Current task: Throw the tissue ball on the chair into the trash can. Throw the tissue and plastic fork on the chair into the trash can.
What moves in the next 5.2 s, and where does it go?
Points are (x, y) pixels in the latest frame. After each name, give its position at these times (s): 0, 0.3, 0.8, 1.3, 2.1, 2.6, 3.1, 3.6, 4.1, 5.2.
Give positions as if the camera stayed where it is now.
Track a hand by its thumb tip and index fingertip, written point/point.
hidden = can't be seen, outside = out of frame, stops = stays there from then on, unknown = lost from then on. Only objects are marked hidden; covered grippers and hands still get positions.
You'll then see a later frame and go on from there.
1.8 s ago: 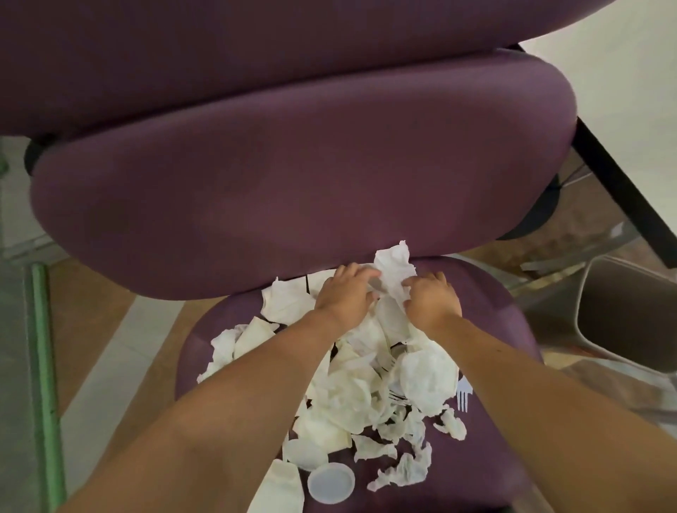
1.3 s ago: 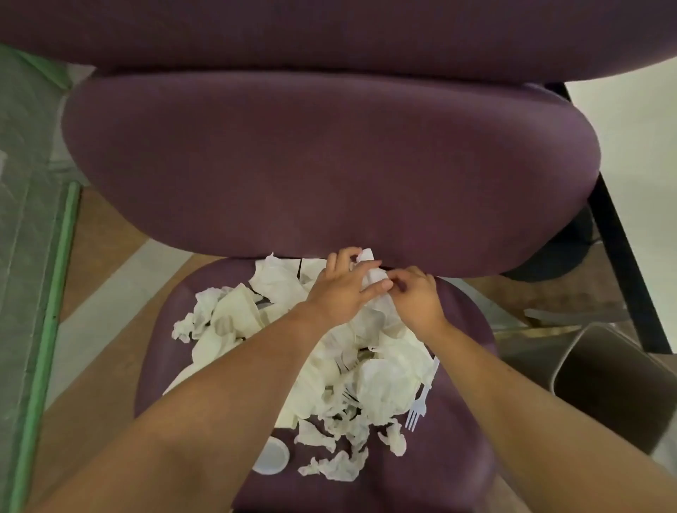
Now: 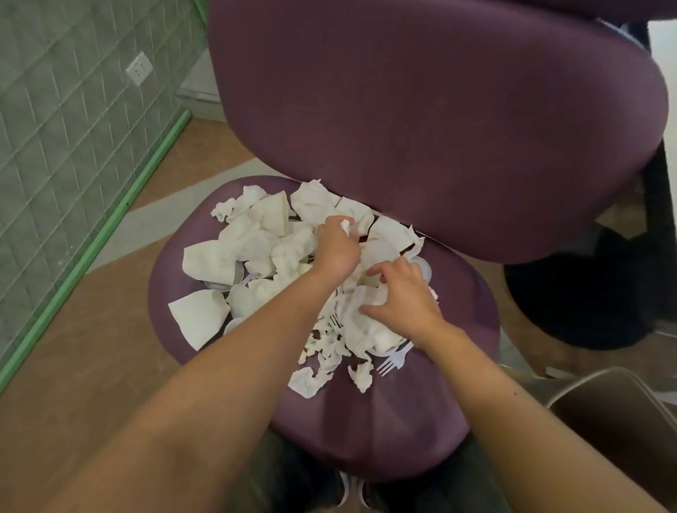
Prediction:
crumpled white tissue ball: (345, 228) (353, 265) (374, 280) (352, 286) (355, 326) (333, 334) (439, 356) (583, 414) (620, 452) hidden
left hand: (353, 229)/(352, 221) (368, 239)/(369, 248) (376, 279)/(371, 283) (338, 260)/(354, 243) (354, 301)/(371, 308) (337, 316)/(339, 312) (438, 332)/(454, 326) (589, 394)/(582, 385) (562, 401)/(560, 389) (526, 377)/(537, 371)
right hand: (359, 304)/(364, 272) (366, 286)/(369, 282) (399, 264)/(388, 263) (343, 297)/(364, 322) (353, 329)/(358, 315) (360, 381)/(350, 370) (455, 362)/(451, 351) (587, 422)/(603, 402) (622, 455)/(632, 448) (557, 389)/(553, 378)

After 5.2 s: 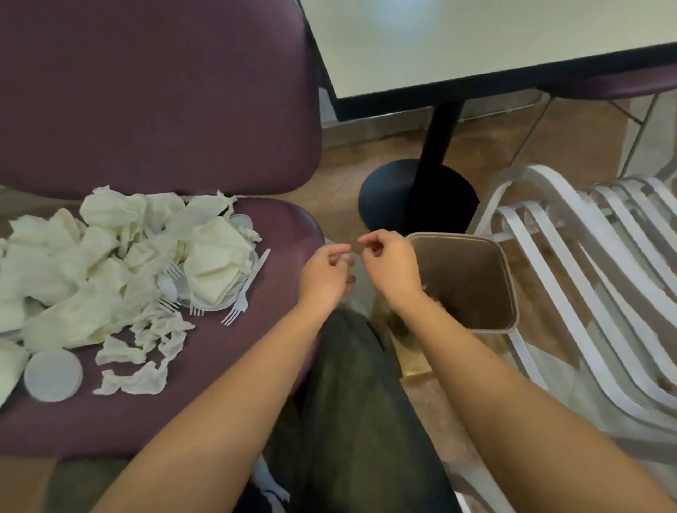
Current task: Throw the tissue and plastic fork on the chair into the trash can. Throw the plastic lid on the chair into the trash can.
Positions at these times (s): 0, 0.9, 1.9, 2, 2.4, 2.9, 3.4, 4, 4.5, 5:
white plastic fork: (246, 287) (253, 312) (421, 284) (410, 297) (414, 300) (418, 303) (423, 306) hidden hidden hidden
flat folded white napkin: (214, 270) (214, 270) (216, 271) (214, 267) (227, 270) (338, 248) (449, 272) hidden hidden hidden
round white plastic lid: hidden hidden hidden hidden hidden (232, 286) (232, 286) (232, 286) (232, 286) (255, 289)
left hand: (343, 255)/(349, 245) (217, 297)/(211, 284) (198, 269)/(194, 258) (189, 263)/(188, 250) (195, 259)/(186, 253) (308, 248)/(310, 237) (416, 269)/(409, 254) (304, 247)/(309, 247) (253, 314)/(227, 289) (249, 313)/(222, 289)
right hand: (365, 249)/(357, 241) (261, 294)/(254, 291) (420, 277)/(430, 270) (411, 275)/(422, 265) (280, 249)/(278, 254) (362, 253)/(360, 236) (477, 278)/(483, 272) (346, 258)/(342, 254) (260, 280)/(246, 276) (252, 295)/(269, 271)

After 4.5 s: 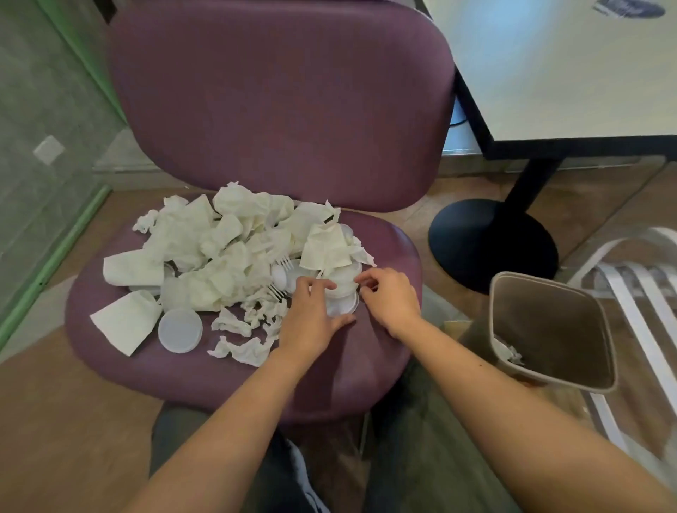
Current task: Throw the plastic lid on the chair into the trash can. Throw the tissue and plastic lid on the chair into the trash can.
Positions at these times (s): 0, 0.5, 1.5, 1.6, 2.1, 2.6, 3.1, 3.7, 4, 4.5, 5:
round white plastic lid: (341, 304) (333, 307) (430, 286) (458, 290) (522, 352) hidden hidden hidden hidden hidden hidden
round white plastic lid: (341, 287) (357, 293) (470, 285) (498, 292) (529, 355) hidden hidden hidden hidden hidden hidden
creased white napkin: (326, 248) (326, 248) (326, 248) (326, 248) (326, 248) (326, 248) (334, 251) (316, 241) (304, 241) (346, 248) (489, 279)
small twisted tissue scrap: hidden hidden hidden hidden hidden hidden hidden (334, 276) (341, 277) (384, 266) (524, 289)
left hand: (353, 316)/(332, 288) (350, 314)/(327, 288) (421, 278)/(431, 252) (452, 283)/(461, 260) (537, 320)/(526, 294) (451, 263)/(449, 262) (328, 251)/(323, 236) (315, 241)/(316, 219) (305, 235)/(297, 216) (350, 226)/(336, 221) (498, 270)/(471, 253)
right hand: (365, 286)/(352, 280) (355, 298)/(370, 280) (479, 290)/(495, 274) (507, 298)/(522, 282) (543, 341)/(554, 329) (472, 286)/(469, 279) (376, 262)/(370, 266) (348, 252)/(361, 234) (351, 271)/(359, 250) (401, 254)/(405, 245) (540, 287)/(536, 279)

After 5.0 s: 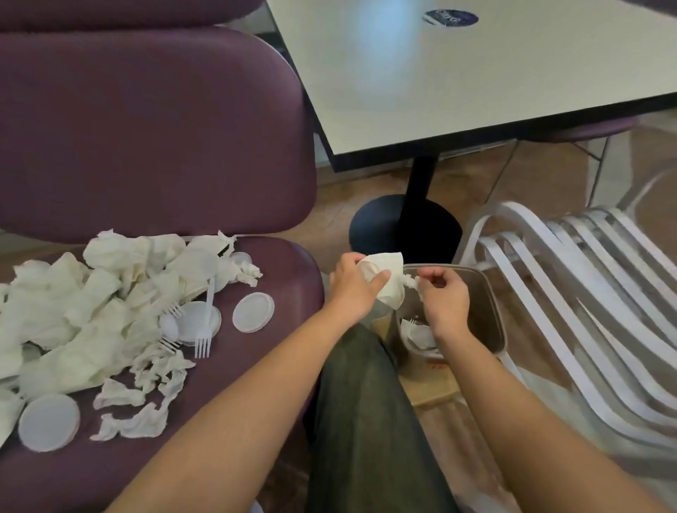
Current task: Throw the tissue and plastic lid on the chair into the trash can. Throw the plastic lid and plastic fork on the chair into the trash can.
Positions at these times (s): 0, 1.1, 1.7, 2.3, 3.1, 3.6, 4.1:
round white plastic lid: (253, 312) (253, 312) (252, 311) (262, 309) (424, 283) (448, 337) hidden
white plastic fork: (206, 320) (206, 320) (208, 290) (216, 307) (407, 272) hidden hidden
left hand: (386, 270)/(363, 258) (318, 263)/(321, 266) (218, 320)/(210, 300) (216, 331)/(210, 297) (409, 289)/(406, 273) (441, 295)/(428, 283) (327, 251)/(329, 254)
right hand: (425, 277)/(420, 271) (349, 276)/(344, 277) (242, 315)/(265, 286) (269, 311)/(274, 293) (434, 280)/(445, 272) (451, 308)/(459, 303) (359, 268)/(357, 265)

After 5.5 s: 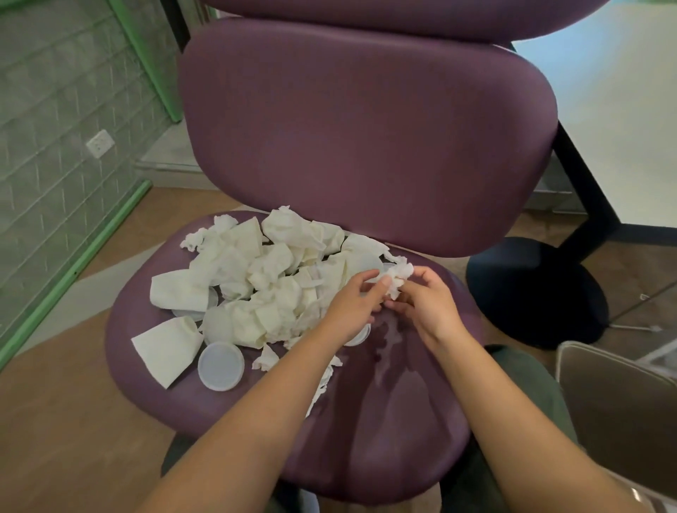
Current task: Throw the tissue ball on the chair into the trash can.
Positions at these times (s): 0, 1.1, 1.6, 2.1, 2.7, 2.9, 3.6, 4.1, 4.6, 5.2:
wad of white tissue scraps: (394, 276) (382, 300) (357, 288) (393, 284) (319, 306) (300, 319) (271, 345) (255, 361) (278, 360) (228, 350)
left hand: (388, 275)/(381, 268) (376, 285)/(394, 291) (363, 278)/(374, 275) (393, 260)/(393, 288) (330, 284)/(334, 300) (305, 301)/(311, 312) (259, 319)/(278, 334) (252, 317)/(275, 328) (272, 325)/(281, 344) (237, 328)/(243, 331)
right hand: (393, 285)/(396, 274) (399, 296)/(394, 293) (406, 296)/(407, 294) (409, 272)/(404, 266) (319, 310)/(319, 286) (299, 318)/(305, 310) (279, 345)/(281, 351) (300, 384)/(296, 382) (280, 350)/(274, 346) (285, 373)/(282, 361)

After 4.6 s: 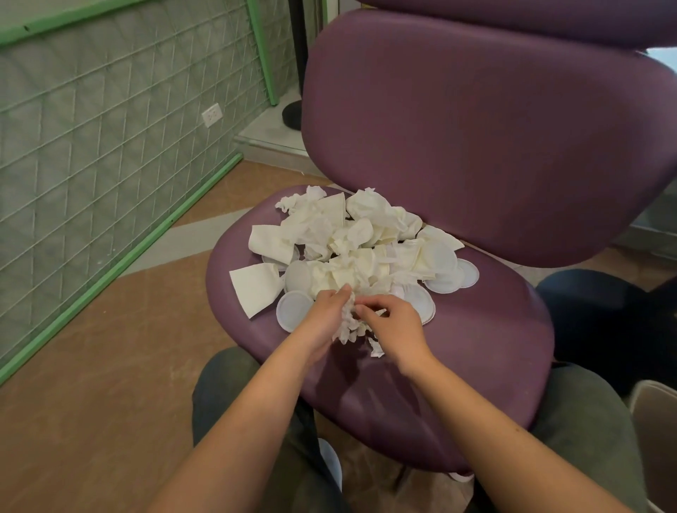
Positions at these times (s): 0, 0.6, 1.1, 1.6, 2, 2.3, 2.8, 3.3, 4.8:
wad of white tissue scraps: (348, 317) (307, 298) (340, 309) (359, 310) (351, 308) (354, 317) (379, 312) (358, 306) (481, 299)
left hand: (352, 284)/(352, 305) (321, 279)/(324, 284) (352, 272)/(346, 289) (361, 285)/(375, 296) (357, 300)/(363, 304) (355, 285)/(361, 303) (387, 281)/(385, 309) (350, 268)/(376, 293) (478, 273)/(495, 281)
right hand: (356, 305)/(351, 301) (350, 332)/(348, 321) (347, 300)/(348, 292) (364, 304)/(363, 300) (384, 324)/(384, 319) (384, 345)/(387, 335) (387, 310)/(391, 305) (358, 305)/(357, 306) (471, 313)/(482, 286)

